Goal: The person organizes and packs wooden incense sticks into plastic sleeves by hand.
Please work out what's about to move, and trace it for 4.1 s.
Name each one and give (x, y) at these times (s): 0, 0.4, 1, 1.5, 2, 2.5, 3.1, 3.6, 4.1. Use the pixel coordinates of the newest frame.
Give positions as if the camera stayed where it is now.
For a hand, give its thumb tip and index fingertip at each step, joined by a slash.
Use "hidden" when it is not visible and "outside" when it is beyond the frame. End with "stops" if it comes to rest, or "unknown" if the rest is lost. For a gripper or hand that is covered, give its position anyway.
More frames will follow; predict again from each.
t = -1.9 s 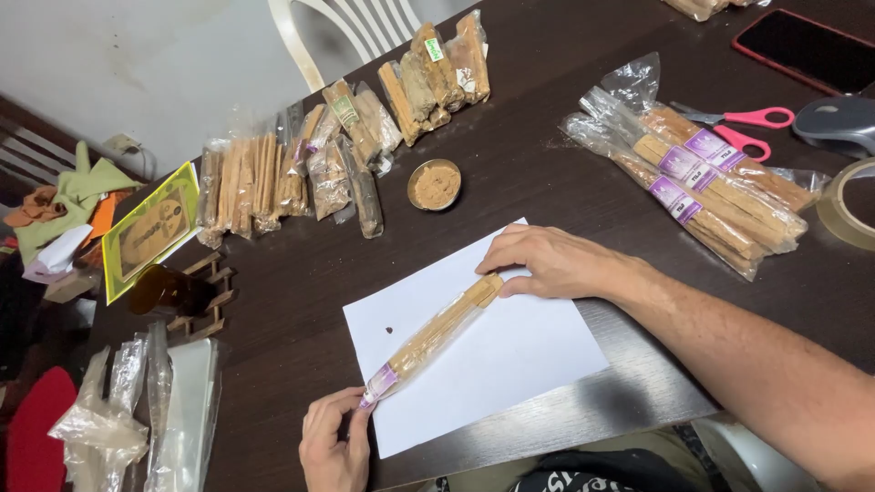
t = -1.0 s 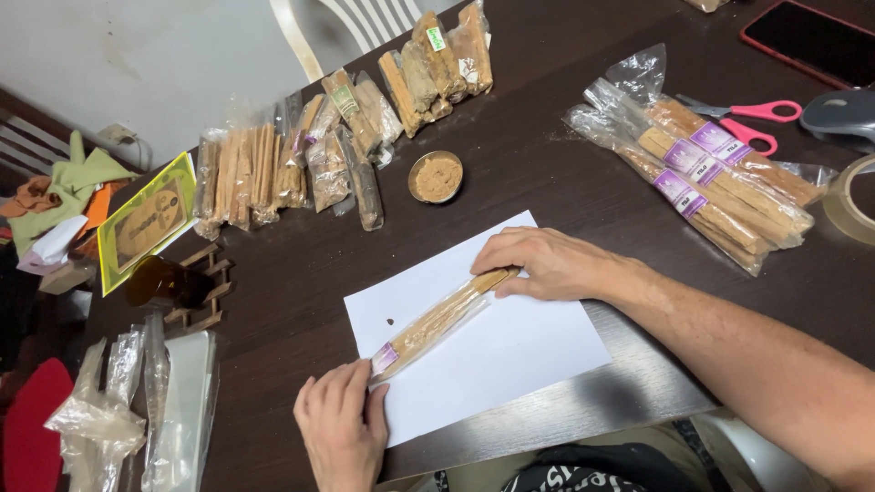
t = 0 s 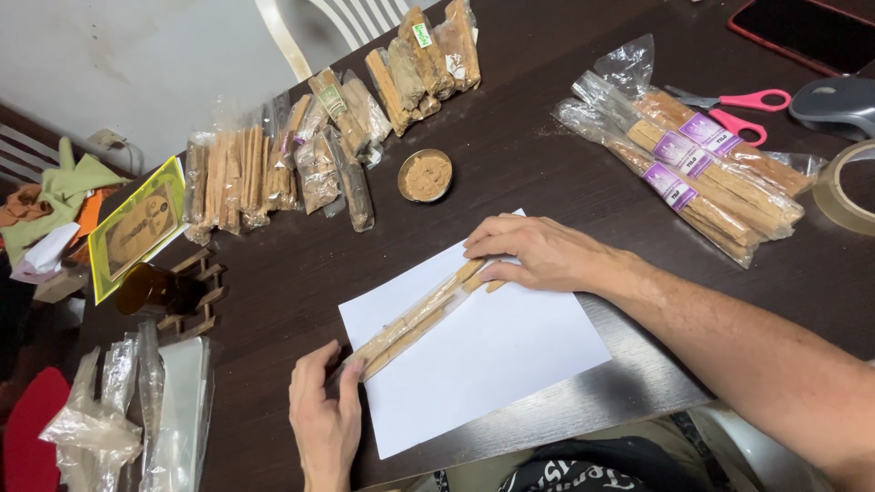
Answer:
clear plastic sleeve with purple label: (401, 332) (391, 336) (394, 340) (397, 348) (403, 348) (402, 349) (398, 349) (405, 348) (388, 360)
long flat wooden incense sticks: (424, 313) (420, 315) (426, 313) (429, 317) (434, 316) (440, 314) stops
left hand: (357, 364)/(340, 346) (351, 387)/(338, 366) (357, 379)/(356, 364) (386, 384)/(361, 370) (370, 389)/(375, 395) (388, 380)/(380, 374) (367, 382)/(372, 374) (382, 381)/(384, 373) (392, 375)/(375, 371)

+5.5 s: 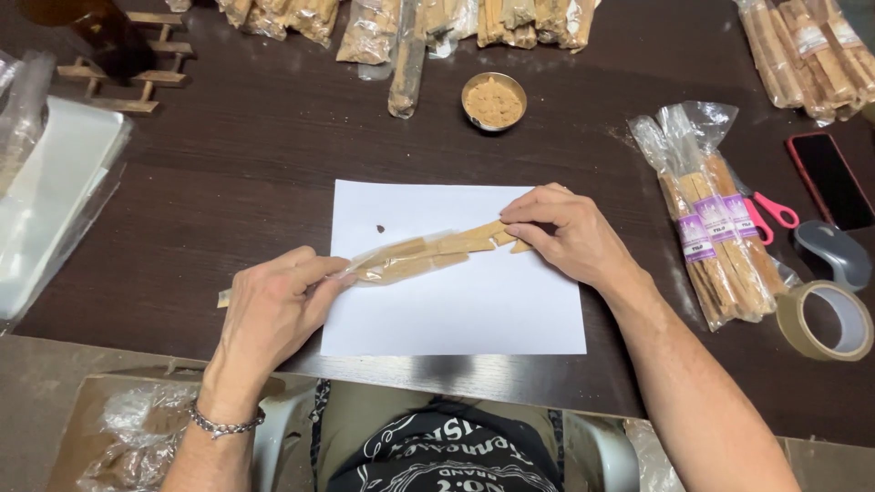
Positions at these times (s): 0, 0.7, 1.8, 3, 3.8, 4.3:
clear plastic sleeve with purple label: (362, 269) (340, 272) (355, 212) (390, 249) (433, 266) (420, 279)
long flat wooden incense sticks: (444, 246) (441, 247) (479, 222) (494, 214) stops
left hand: (344, 273)/(351, 268) (329, 282)/(334, 275) (312, 167)/(360, 159) (338, 269)/(337, 241) (390, 289)/(403, 265) (390, 291)/(397, 287)
right hand: (509, 227)/(499, 222) (488, 247)/(478, 233) (508, 250)/(506, 195) (492, 248)/(466, 246) (475, 273)/(465, 276) (475, 278)/(462, 284)

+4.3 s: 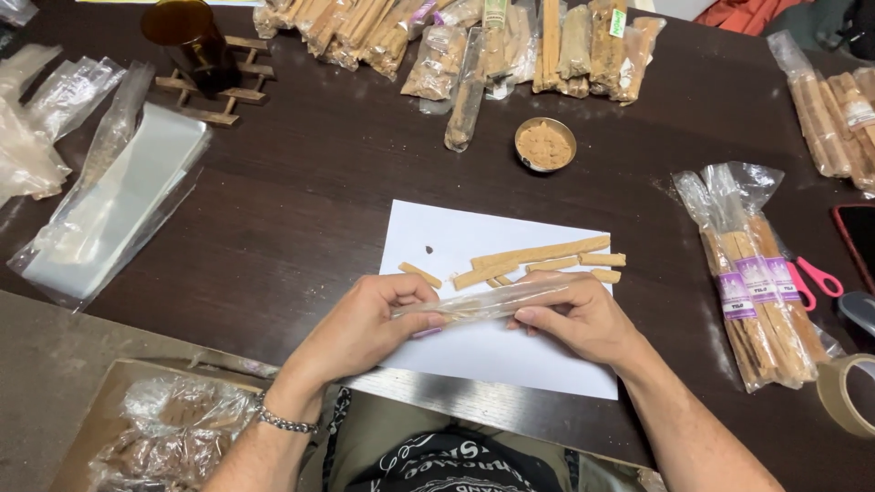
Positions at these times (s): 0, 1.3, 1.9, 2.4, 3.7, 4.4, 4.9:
clear plastic sleeve with purple label: (465, 307) (503, 325) (519, 318) (514, 316) (495, 318) (502, 324) (489, 323)
left hand: (436, 316)/(442, 312) (466, 341)/(503, 330) (499, 333)/(501, 343) (482, 335)/(497, 332) (480, 330)/(445, 365) (484, 334)/(452, 369) (479, 327)/(457, 364)
right hand: (517, 312)/(503, 317) (507, 333)/(496, 326) (516, 326)/(504, 325) (513, 330)/(509, 333) (539, 319)/(519, 313) (531, 327)/(524, 335) (519, 331)/(503, 322)

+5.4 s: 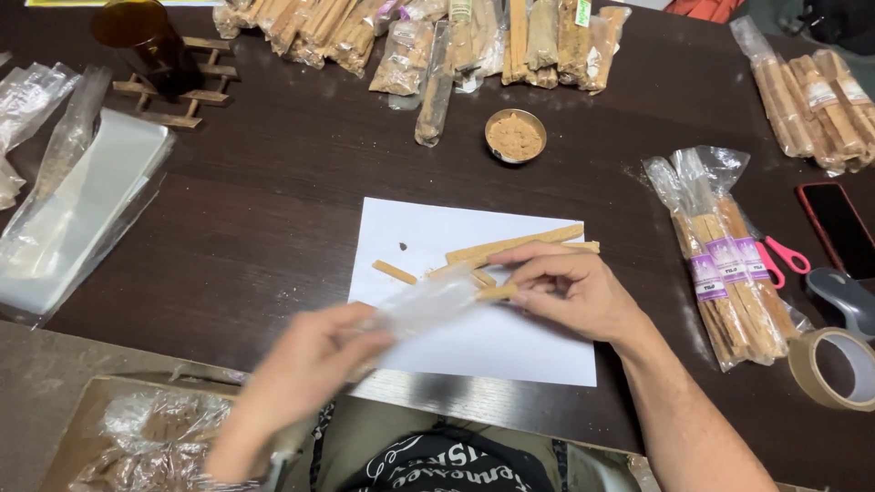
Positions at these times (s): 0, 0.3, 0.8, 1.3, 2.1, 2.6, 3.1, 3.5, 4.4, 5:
clear plastic sleeve with purple label: (403, 314) (254, 236) (227, 262) stops
long flat wooden incense sticks: (515, 243) (515, 243) (515, 243) (513, 242) (479, 244) (479, 241) (462, 239) stops
short wooden stick piece: (394, 272) (394, 272) (402, 281) (456, 289) stops
short wooden stick piece: (498, 292) (475, 310) (470, 302) stops
short wooden stick piece: (525, 257) (525, 257) (525, 257) (525, 257) (525, 257) (520, 255) (479, 246) (473, 249) (483, 246) (483, 246)
short wooden stick piece: (582, 247) (582, 247) (582, 247) (582, 247) (582, 247) (582, 247) (582, 247) (582, 247) (582, 247) (538, 249)
left hand: (387, 338)/(400, 337) (261, 253)/(198, 203) (367, 282)/(397, 267) (439, 290)/(447, 271) (412, 278)/(417, 255) (416, 273)/(430, 242) (409, 265)/(419, 232) (407, 263)/(415, 230) (412, 268)/(406, 221) (414, 254)/(398, 212)
right hand: (512, 298)/(501, 290) (496, 315)/(490, 299) (589, 341)/(585, 320) (590, 350)/(588, 319) (561, 277)/(564, 223) (544, 267)/(538, 255) (498, 256)/(490, 252) (489, 260)/(488, 263) (545, 230)/(546, 197) (551, 256)/(541, 233)

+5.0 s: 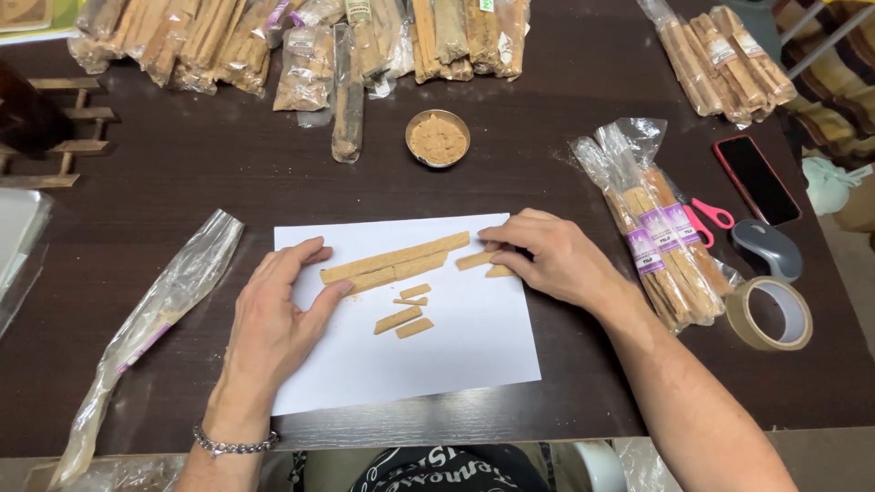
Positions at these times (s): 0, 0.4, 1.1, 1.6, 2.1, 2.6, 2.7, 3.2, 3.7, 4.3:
short wooden stick piece: (476, 260) (475, 282) (466, 262) (464, 262) (470, 265) (524, 262) (524, 262) hidden hidden (523, 267)
small tapered wood piece: (499, 271) (499, 271) (499, 271) (499, 271) (499, 271) (504, 302) (501, 300) (456, 264) (456, 266) (462, 266)
left hand: (351, 287)/(325, 245) (346, 287)/(322, 246) (350, 301)/(337, 252) (348, 304)/(339, 255) (349, 301)/(335, 249) (348, 302)/(334, 251) (350, 304)/(334, 251) (349, 302)/(336, 252) (348, 299)/(339, 253) (387, 330)/(398, 309)
right hand: (494, 259)/(480, 238) (497, 275)/(480, 246) (474, 271)/(462, 237) (486, 267)/(474, 234) (490, 269)/(479, 233) (516, 310)/(503, 280) (507, 307)/(495, 276) (462, 273)/(457, 235) (453, 277)/(446, 238) (527, 272)/(521, 247)

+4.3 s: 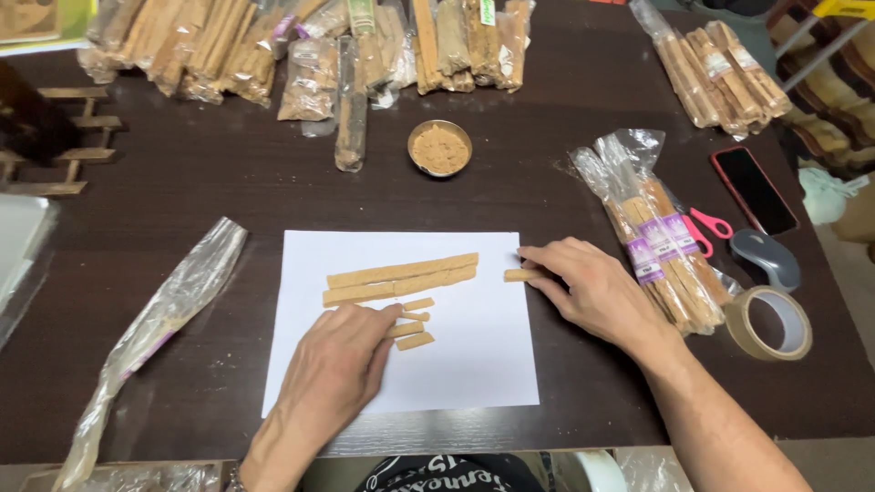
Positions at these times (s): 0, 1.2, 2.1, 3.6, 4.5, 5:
short wooden stick piece: (406, 329) (348, 310) (352, 307) (345, 307) (353, 303) (352, 303)
short wooden stick piece: (522, 275) (387, 306) (398, 298) stops
left hand: (387, 337)/(398, 315) (323, 327)/(329, 303) (332, 324)/(341, 303) (384, 348)/(371, 316) (369, 321)/(345, 254) (375, 322)/(347, 249)
right hand: (526, 279)/(520, 254) (398, 313)/(386, 304) (448, 303)/(437, 294) (447, 298)/(452, 275) (444, 300)/(432, 237) (434, 305)/(430, 236)

